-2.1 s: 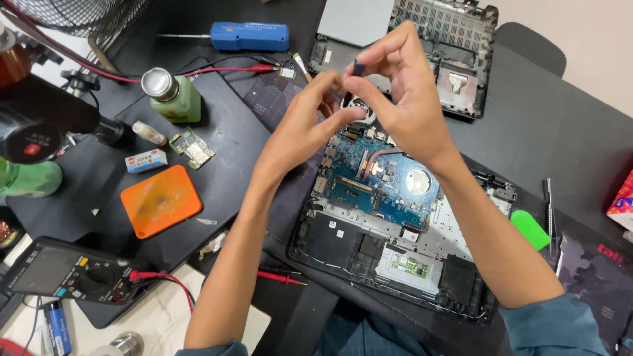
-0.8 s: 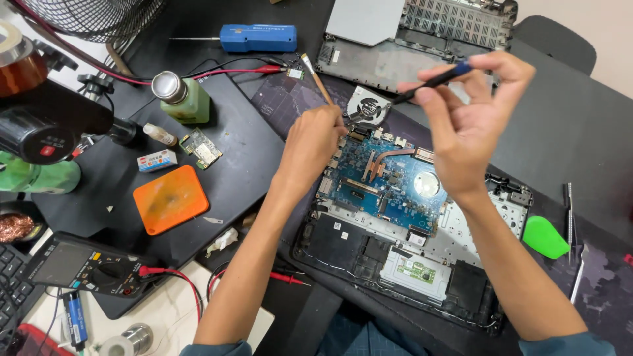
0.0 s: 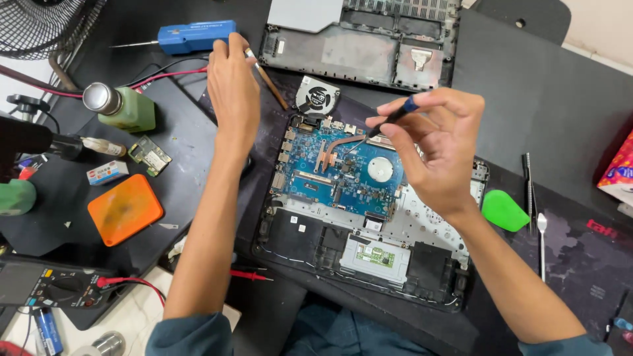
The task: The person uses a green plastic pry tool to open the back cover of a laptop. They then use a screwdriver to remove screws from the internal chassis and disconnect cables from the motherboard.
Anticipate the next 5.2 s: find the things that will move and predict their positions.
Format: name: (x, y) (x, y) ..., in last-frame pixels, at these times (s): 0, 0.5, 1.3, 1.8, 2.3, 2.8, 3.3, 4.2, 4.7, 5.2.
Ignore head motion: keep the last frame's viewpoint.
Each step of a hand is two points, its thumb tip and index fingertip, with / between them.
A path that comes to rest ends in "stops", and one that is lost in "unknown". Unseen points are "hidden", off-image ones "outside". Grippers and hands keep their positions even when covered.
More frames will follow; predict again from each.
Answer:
black precision screwdriver with blue cap: (378, 129) (365, 131) (358, 141) (352, 141) (354, 141) (356, 142) (352, 138) (353, 132) (396, 112) (437, 80)
left hand: (251, 62)/(242, 50) (319, 134)/(327, 118) (351, 153)/(363, 138) (371, 159)/(346, 132) (361, 161)/(364, 119) (360, 151)/(353, 140) (363, 153)/(347, 135) (359, 183)/(341, 139) (347, 165)/(341, 160) (273, 120)/(271, 115)
right hand: (388, 131)/(425, 106) (375, 129)/(405, 103) (358, 136)/(390, 123) (357, 130)/(380, 115) (368, 139)/(382, 118) (356, 151)/(376, 124) (363, 141)/(382, 120) (359, 131)/(376, 96) (411, 98)/(465, 49) (463, 75)/(530, 30)

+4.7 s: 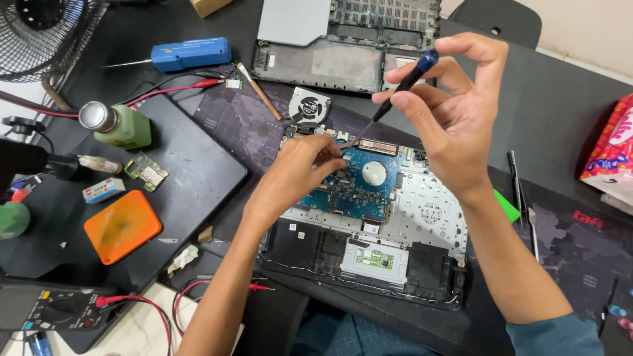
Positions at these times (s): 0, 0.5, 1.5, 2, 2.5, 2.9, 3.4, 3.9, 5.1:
black precision screwdriver with blue cap: (386, 107) (422, 77) (421, 80) (325, 151) (326, 151) (312, 145) (314, 143) stops
left hand: (344, 163)/(338, 159) (270, 126)/(268, 120) (245, 88)/(246, 77) (303, 155)/(303, 141) (314, 171)/(314, 164) (312, 160)/(322, 142) (334, 169)/(314, 149) (313, 163)/(318, 136) (325, 169)/(319, 138)
right hand: (398, 94)/(443, 46) (444, 70)/(500, 26) (440, 65)/(501, 34) (334, 154)/(355, 125) (328, 156)/(354, 127) (310, 142)/(323, 125) (316, 146)/(334, 126) (315, 161)/(330, 135) (324, 148)/(337, 128)

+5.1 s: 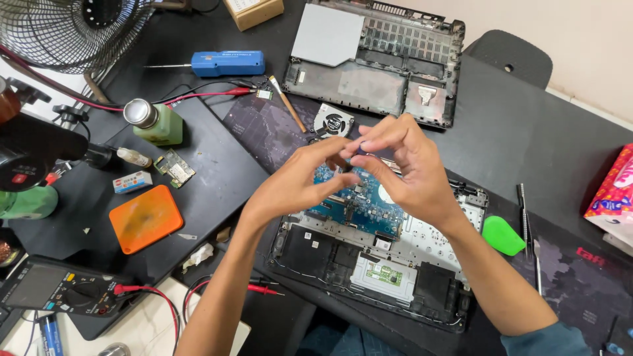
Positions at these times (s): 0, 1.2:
left hand: (356, 186)/(353, 157) (327, 196)/(324, 178)
right hand: (359, 166)/(374, 149) (357, 150)/(368, 124)

